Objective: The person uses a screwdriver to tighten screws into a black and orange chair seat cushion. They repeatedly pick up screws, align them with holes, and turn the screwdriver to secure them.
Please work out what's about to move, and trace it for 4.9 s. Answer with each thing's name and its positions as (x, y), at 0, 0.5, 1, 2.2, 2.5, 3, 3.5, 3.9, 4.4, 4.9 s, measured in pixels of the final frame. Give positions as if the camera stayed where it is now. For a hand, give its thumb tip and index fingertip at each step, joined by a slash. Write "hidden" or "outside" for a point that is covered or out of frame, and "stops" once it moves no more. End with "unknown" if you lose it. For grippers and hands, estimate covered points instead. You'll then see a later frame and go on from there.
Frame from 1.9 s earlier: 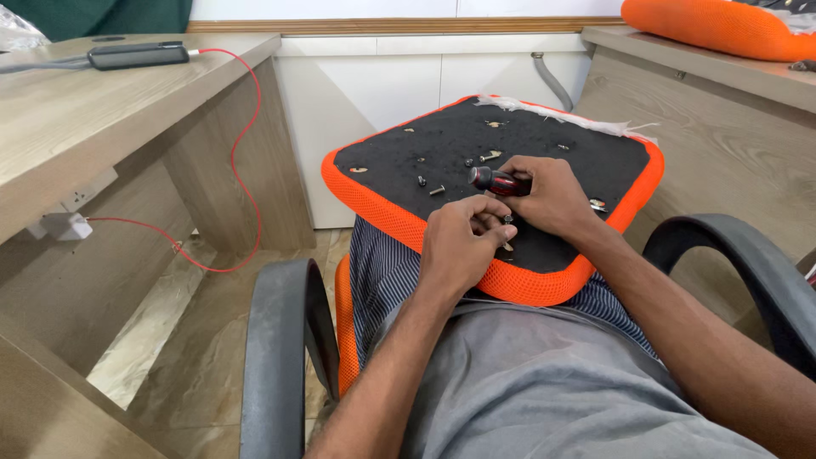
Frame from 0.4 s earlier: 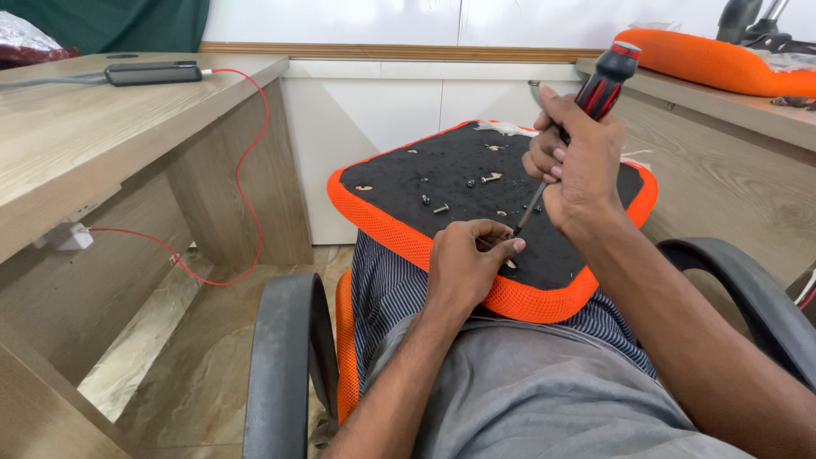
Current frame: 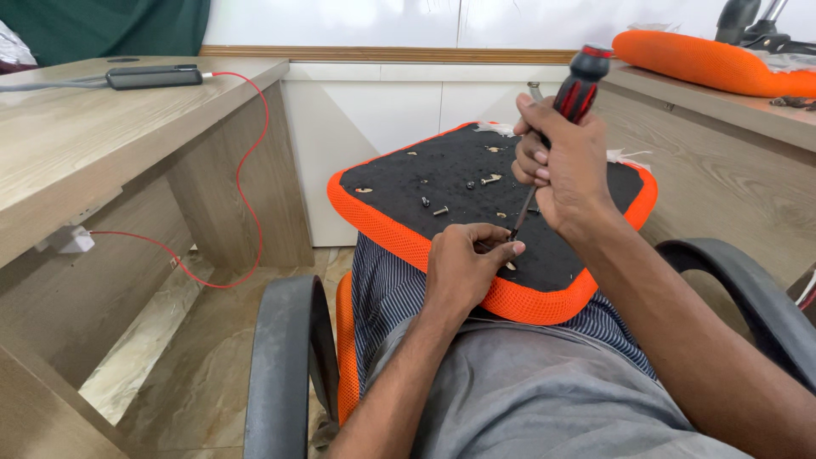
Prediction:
red and black screwdriver: (558, 128) (517, 125) (531, 127) (562, 131) (547, 128) (545, 129) (542, 131) (545, 129) (530, 128) (545, 135)
left hand: (521, 247)/(508, 236) (523, 209)/(512, 206) (516, 209)/(522, 213) (523, 208)/(529, 210) (532, 201)/(534, 205) (534, 204)/(524, 207) (523, 206)/(522, 207) (533, 218)/(525, 215) (527, 217)/(521, 222) (521, 219)/(516, 221)
right hand: (525, 98)/(533, 129) (511, 137)/(487, 139) (535, 136)/(524, 134) (543, 129)/(525, 135) (545, 123)/(518, 116) (544, 144)/(542, 124) (564, 132)/(526, 128) (525, 151)/(533, 134) (546, 141)/(507, 141) (564, 142)/(519, 140)

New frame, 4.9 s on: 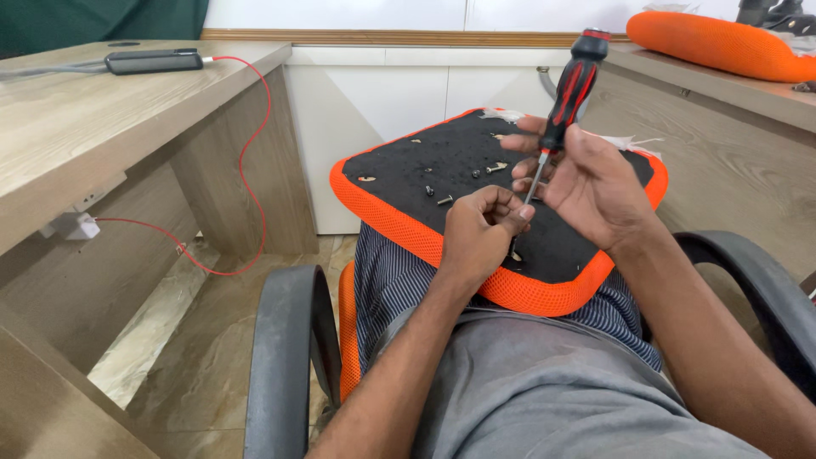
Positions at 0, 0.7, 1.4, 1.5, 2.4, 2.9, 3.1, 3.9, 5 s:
red and black screwdriver: (557, 124) (562, 125) (559, 125) (555, 123) (544, 122) (547, 122) (538, 126) (541, 121) (532, 125)
right hand: (576, 131)/(530, 130) (578, 130)/(528, 126) (547, 148)/(545, 137) (552, 142)/(532, 138) (563, 137)/(527, 133) (542, 148)/(527, 132) (554, 133)/(518, 136) (549, 135)/(527, 128) (550, 133)/(518, 130)

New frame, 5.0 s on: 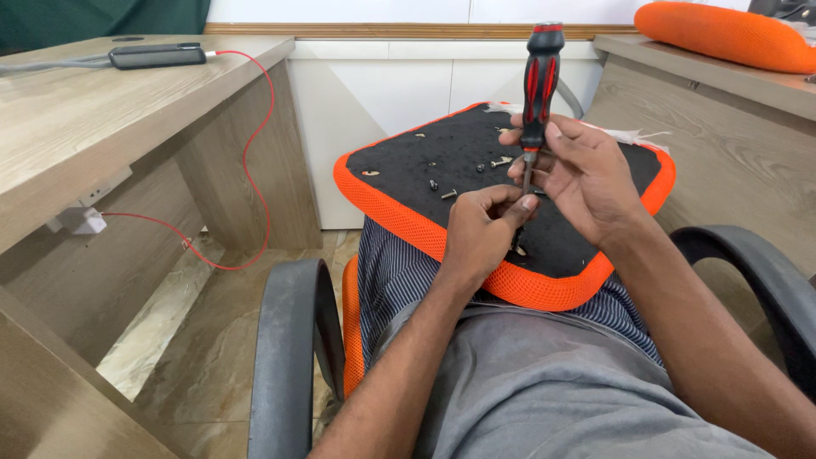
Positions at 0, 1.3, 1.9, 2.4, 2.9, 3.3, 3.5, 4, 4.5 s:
right hand: (553, 125)/(520, 123) (555, 124)/(522, 119) (575, 114)/(527, 114) (558, 125)/(527, 120) (550, 131)/(540, 122) (550, 128)/(520, 123) (542, 138)/(538, 125) (568, 133)/(526, 117) (562, 133)/(518, 126)

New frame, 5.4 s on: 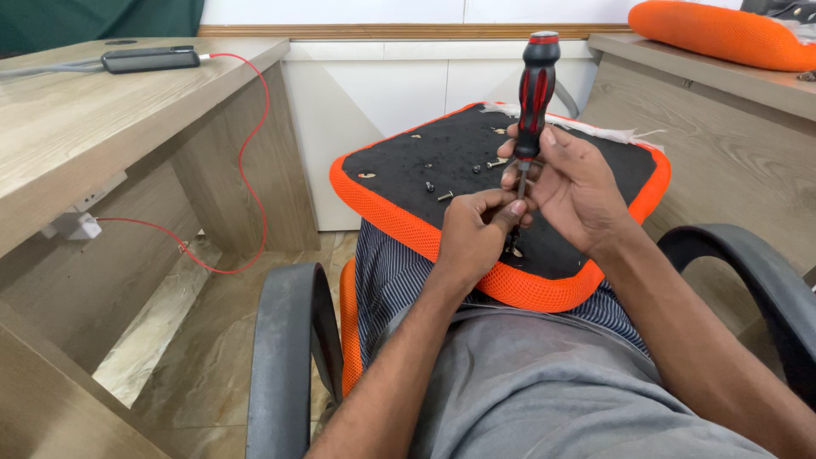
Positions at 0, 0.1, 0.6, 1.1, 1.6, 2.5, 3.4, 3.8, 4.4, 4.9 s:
red and black screwdriver: (530, 125) (533, 124) (517, 129) (554, 128) (545, 128) (530, 132) (545, 131) (535, 133) stops
right hand: (552, 131)/(517, 135) (547, 133)/(523, 130) (537, 139)/(505, 139) (541, 147)/(523, 136) (546, 141)/(526, 126) (549, 143)/(518, 136) (539, 153)/(539, 124) (545, 148)/(525, 128) (542, 148)/(523, 130) (548, 137)/(526, 125)

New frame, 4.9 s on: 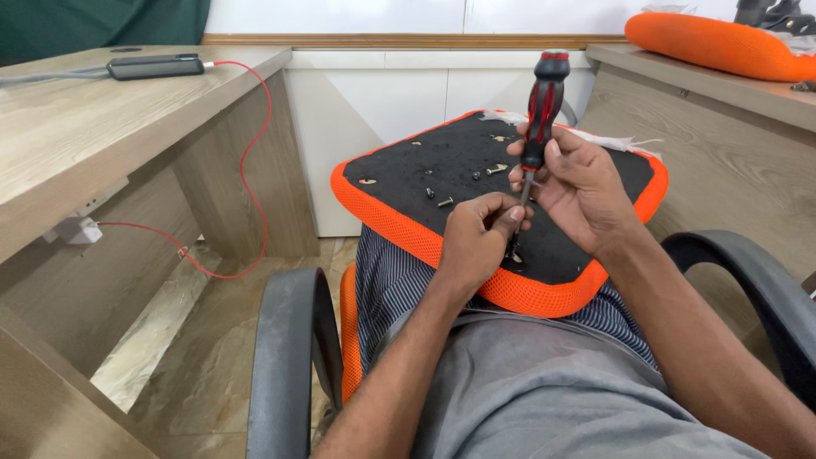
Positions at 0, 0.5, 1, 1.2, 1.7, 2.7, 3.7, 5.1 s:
right hand: (547, 143)/(526, 132) (545, 154)/(518, 132) (537, 156)/(517, 136) (553, 145)/(521, 135) (547, 145)/(516, 133) (535, 155)/(531, 134) (533, 158)/(526, 132) (529, 158)/(527, 137)

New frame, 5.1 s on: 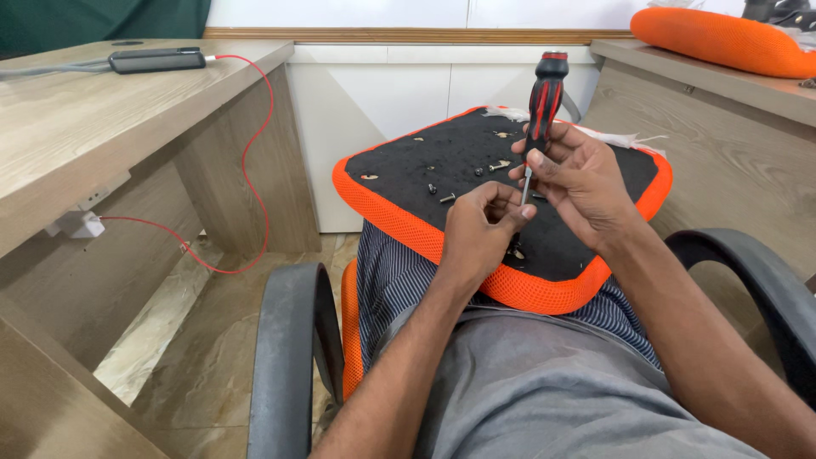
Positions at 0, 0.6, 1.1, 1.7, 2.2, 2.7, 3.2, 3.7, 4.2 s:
red and black screwdriver: (537, 138) (526, 139) (527, 140) (535, 144) (524, 144) (535, 142) (522, 145) (537, 142) (548, 142)
right hand: (532, 156)/(530, 134) (534, 147)/(520, 134) (538, 149)/(512, 138) (539, 160)/(514, 137) (541, 156)/(515, 137) (530, 153)/(527, 135) (535, 146)/(510, 136) (526, 149)/(516, 135) (542, 138)/(533, 135)

